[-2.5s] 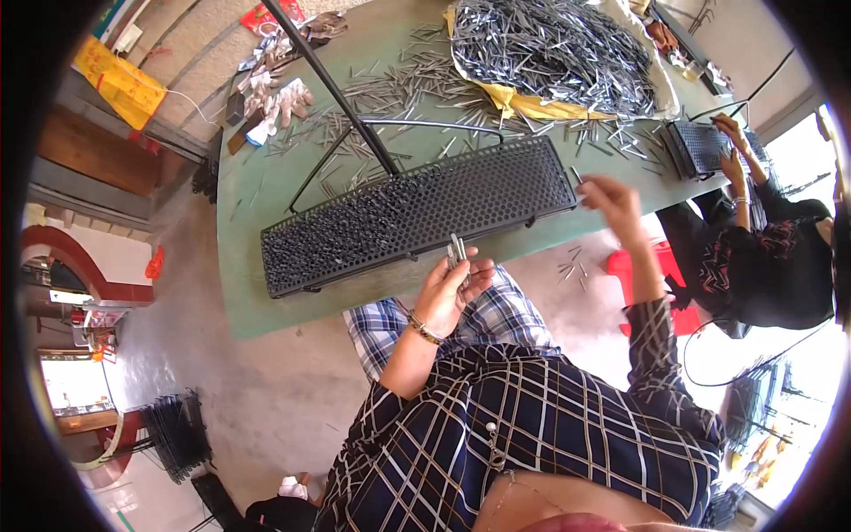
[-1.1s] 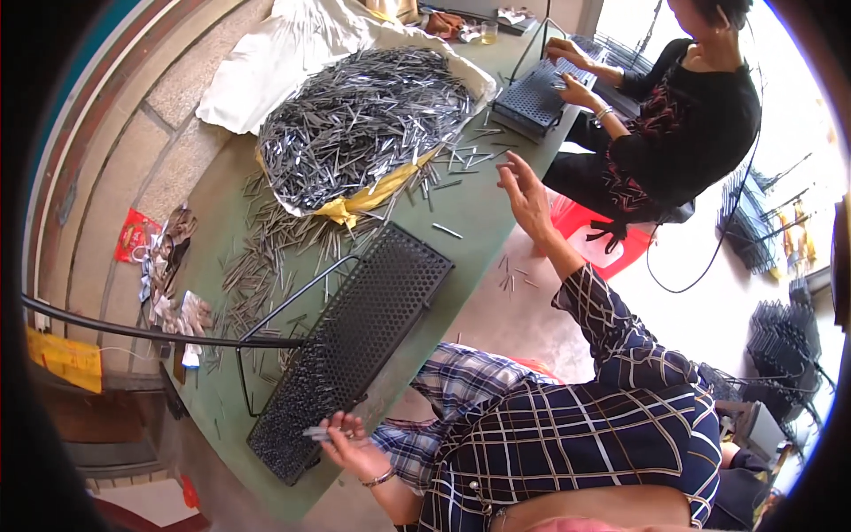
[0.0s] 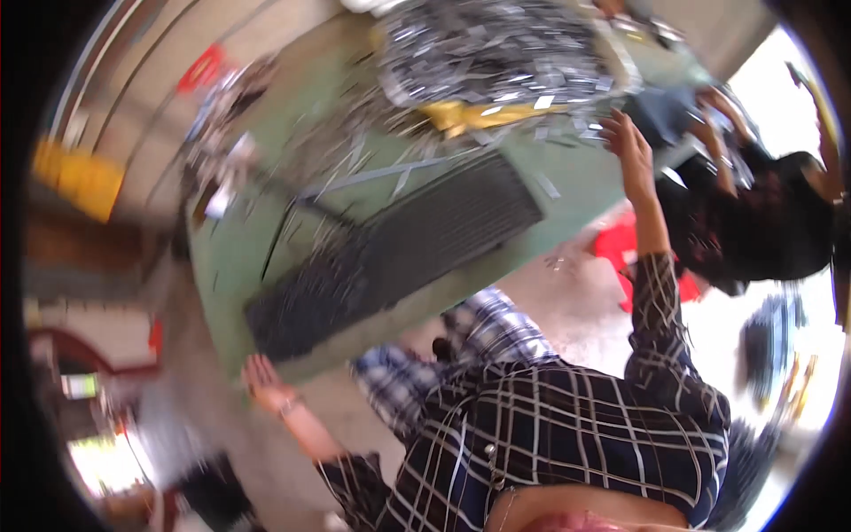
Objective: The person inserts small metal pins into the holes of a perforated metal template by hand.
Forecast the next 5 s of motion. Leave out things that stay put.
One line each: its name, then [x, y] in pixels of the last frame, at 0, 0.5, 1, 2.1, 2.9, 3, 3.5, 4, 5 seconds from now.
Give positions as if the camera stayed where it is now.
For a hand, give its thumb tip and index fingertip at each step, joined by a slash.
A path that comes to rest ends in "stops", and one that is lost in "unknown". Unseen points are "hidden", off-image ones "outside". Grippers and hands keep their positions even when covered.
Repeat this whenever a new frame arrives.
black perforated metal template rack: [395, 253] [448, 201] [434, 198] [414, 209] stops
small bunch of metal pins: hidden [253, 265] [236, 278] [459, 265] [462, 263] [461, 262] [452, 255] [457, 264] [455, 254]
left hand: [249, 369]/[249, 360] [264, 258]/[262, 255] [245, 266]/[247, 265] [465, 267]/[475, 263] [467, 259]/[480, 257] [467, 259]/[480, 255] [460, 241]/[473, 236] [463, 251]/[478, 251] [460, 243]/[475, 237]
right hand: [627, 120]/[611, 113] [649, 168]/[621, 148] [625, 160]/[604, 150] [476, 219]/[473, 216] [451, 169]/[450, 160] [449, 173]/[447, 162] [454, 224]/[454, 221] [455, 152]/[456, 145] [460, 168]/[461, 157]

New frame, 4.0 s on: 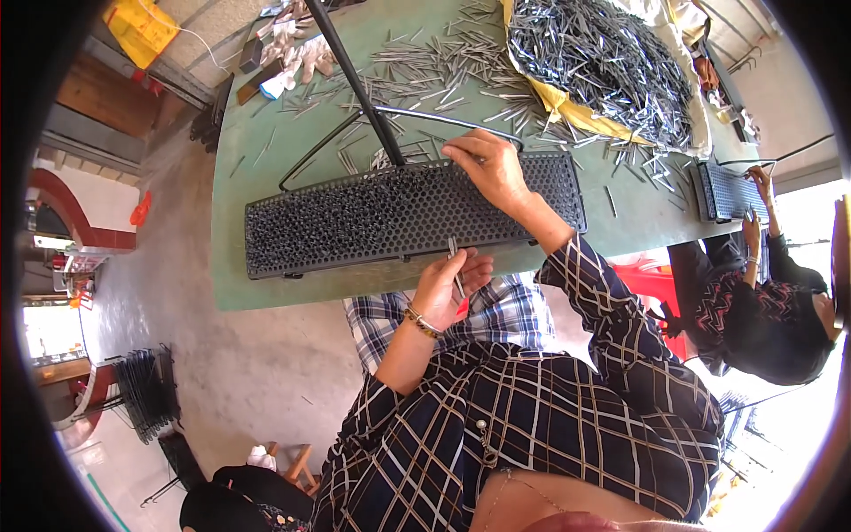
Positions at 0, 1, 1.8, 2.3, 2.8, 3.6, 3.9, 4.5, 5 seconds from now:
small bunch of metal pins: [455, 265] [453, 255] [456, 285] [463, 290] [467, 294] [448, 278] [458, 274] [458, 268] hidden
left hand: [461, 252]/[475, 252] [457, 244]/[472, 238] [463, 268]/[475, 259] [467, 283]/[482, 263] [473, 289]/[487, 270] [447, 260]/[471, 247] [450, 249]/[474, 244] [450, 247]/[469, 234] [444, 256]/[448, 238]
right hand: [451, 153]/[452, 146] [457, 169]/[457, 158] [451, 156]/[455, 149] [445, 169]/[447, 158] [449, 171]/[446, 160] [449, 217]/[448, 208] [456, 247]/[452, 244] [461, 249]/[454, 244] [457, 160]/[454, 153]

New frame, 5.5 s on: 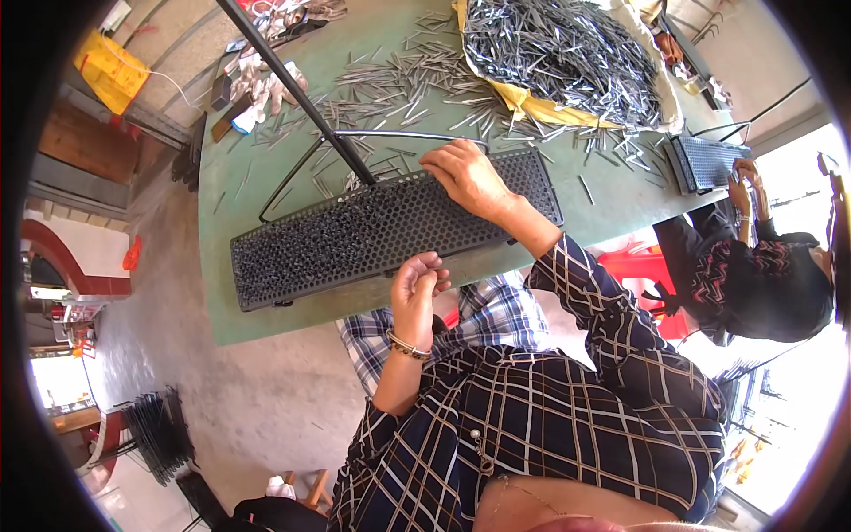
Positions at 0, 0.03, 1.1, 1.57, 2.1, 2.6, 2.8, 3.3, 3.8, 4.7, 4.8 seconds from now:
left hand: [433, 273]/[435, 256] [432, 274]/[434, 257] [452, 287]/[456, 278] [490, 282]/[495, 272] [526, 155]/[528, 146] [551, 69]/[551, 76] [567, 73]/[571, 80] [562, 73]/[564, 78] [559, 72]/[559, 76] [598, 45]/[599, 70] [596, 51]/[600, 71]
right hand: [432, 169]/[430, 160] [432, 170]/[429, 162] [563, 216]/[557, 209] [606, 200]/[605, 189] [590, 159]/[589, 154] [576, 79]/[606, 62] [580, 80]/[600, 80] [577, 76]/[593, 81] [580, 75]/[591, 75] [586, 79]/[593, 72] [584, 84]/[590, 73]

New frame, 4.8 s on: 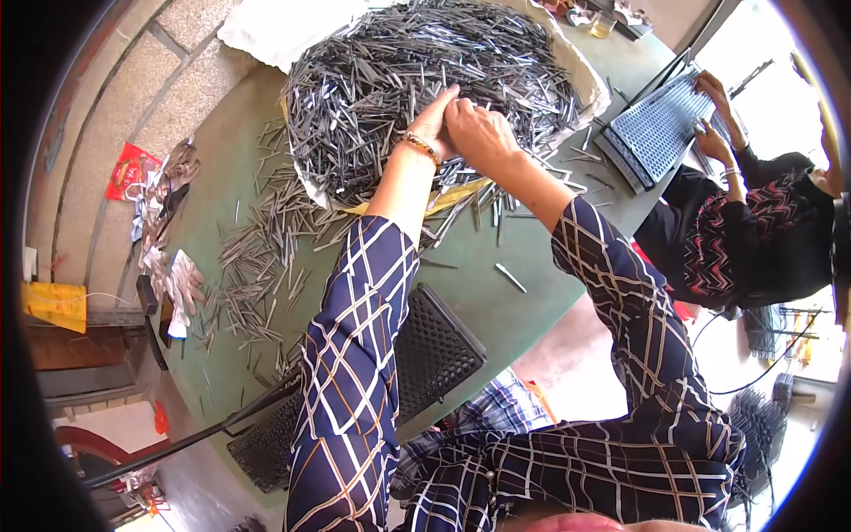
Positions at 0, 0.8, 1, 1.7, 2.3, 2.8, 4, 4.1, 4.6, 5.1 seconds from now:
thick bundle of metal pins: [447, 126] [471, 114] [474, 105] [455, 134] [430, 133] [381, 311] [398, 444] [399, 445] [400, 449] [396, 461]
left hand: [452, 79]/[472, 99] [493, 103]/[482, 98] [509, 106]/[493, 88] [460, 118]/[465, 123] [416, 103]/[417, 109] [385, 274]/[395, 276] [399, 437]/[407, 426] [399, 438]/[408, 425] [390, 439]/[405, 426] [385, 450]/[396, 434]
right hand: [459, 131]/[459, 111] [516, 115]/[492, 111] [512, 119]/[493, 107] [480, 116]/[464, 122] [451, 113]/[418, 119] [368, 248]/[356, 248] [319, 386]/[313, 374] [320, 386]/[313, 374] [322, 387]/[318, 373] [348, 427]/[352, 412]

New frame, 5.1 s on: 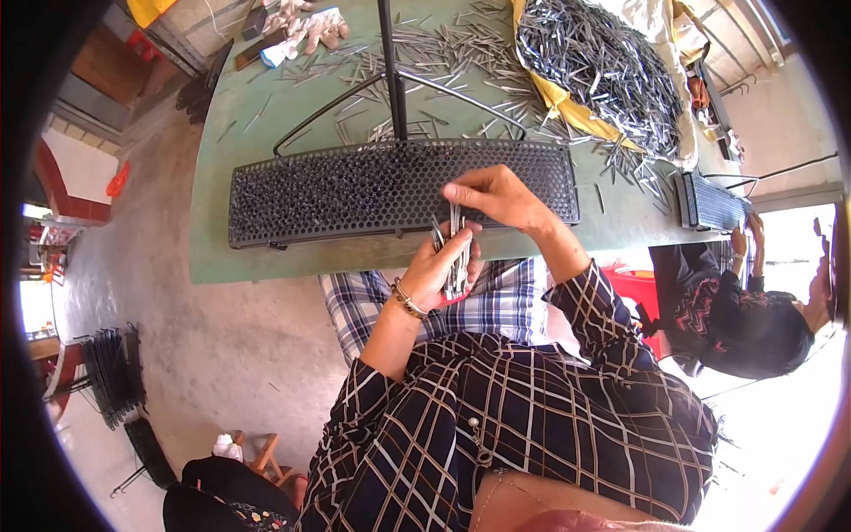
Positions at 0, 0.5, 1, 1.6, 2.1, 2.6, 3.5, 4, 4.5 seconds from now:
thick bundle of metal pins: [456, 258] [458, 260] [450, 253] [448, 259] [446, 256] [444, 259] [439, 258] [439, 265] [464, 259]
single metal pin: hidden hidden hidden hidden [472, 245] [478, 138] hidden hidden hidden
single metal pin: hidden hidden hidden hidden hidden hidden hidden [429, 230] [483, 185]
left hand: [466, 233]/[477, 232] [470, 234]/[480, 234] [446, 216]/[462, 221] [466, 240]/[466, 239] [468, 240]/[466, 236] [459, 234]/[461, 235] [444, 228]/[454, 235] [447, 237]/[446, 246] [476, 235]/[480, 238]
right hand: [452, 189]/[452, 187] [474, 144]/[475, 140] [472, 221]/[472, 201] [469, 226]/[464, 227] [472, 226]/[469, 226] [486, 132]/[483, 129] [624, 47]/[625, 37] [424, 205]/[435, 203] [491, 164]/[491, 160]

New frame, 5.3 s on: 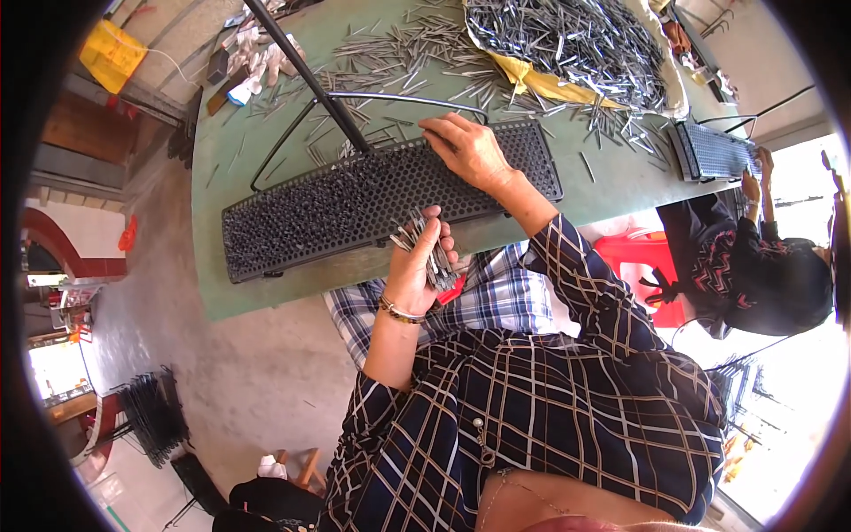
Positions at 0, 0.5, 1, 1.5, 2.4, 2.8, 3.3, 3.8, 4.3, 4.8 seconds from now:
thick bundle of metal pins: [428, 251] [422, 232] [440, 204] [481, 244] [493, 292] [476, 264] [449, 244] [445, 238] [448, 241] [453, 241]
a few thin metal pins: hidden hidden hidden hidden [487, 264] [482, 212] [448, 126] [440, 132] hidden hidden
single metal pin: hidden hidden hidden hidden hidden hidden [442, 208] [438, 207] [441, 207] [456, 135]
left hand: [434, 223]/[438, 212] [436, 206]/[430, 192] [470, 200]/[428, 171] [511, 244]/[498, 221] [513, 297]/[516, 293] [496, 259]/[503, 253] [463, 235]/[470, 231] [457, 234]/[465, 232] [465, 241]/[466, 232] [471, 237]/[475, 234]
right hand: [431, 138]/[426, 125] [441, 148]/[435, 138] [476, 179]/[445, 177] [504, 212]/[478, 202] [487, 250]/[479, 252] [486, 177]/[478, 171] [460, 118]/[462, 107] [446, 128]/[447, 117] [452, 144]/[452, 132] [463, 124]/[461, 124]

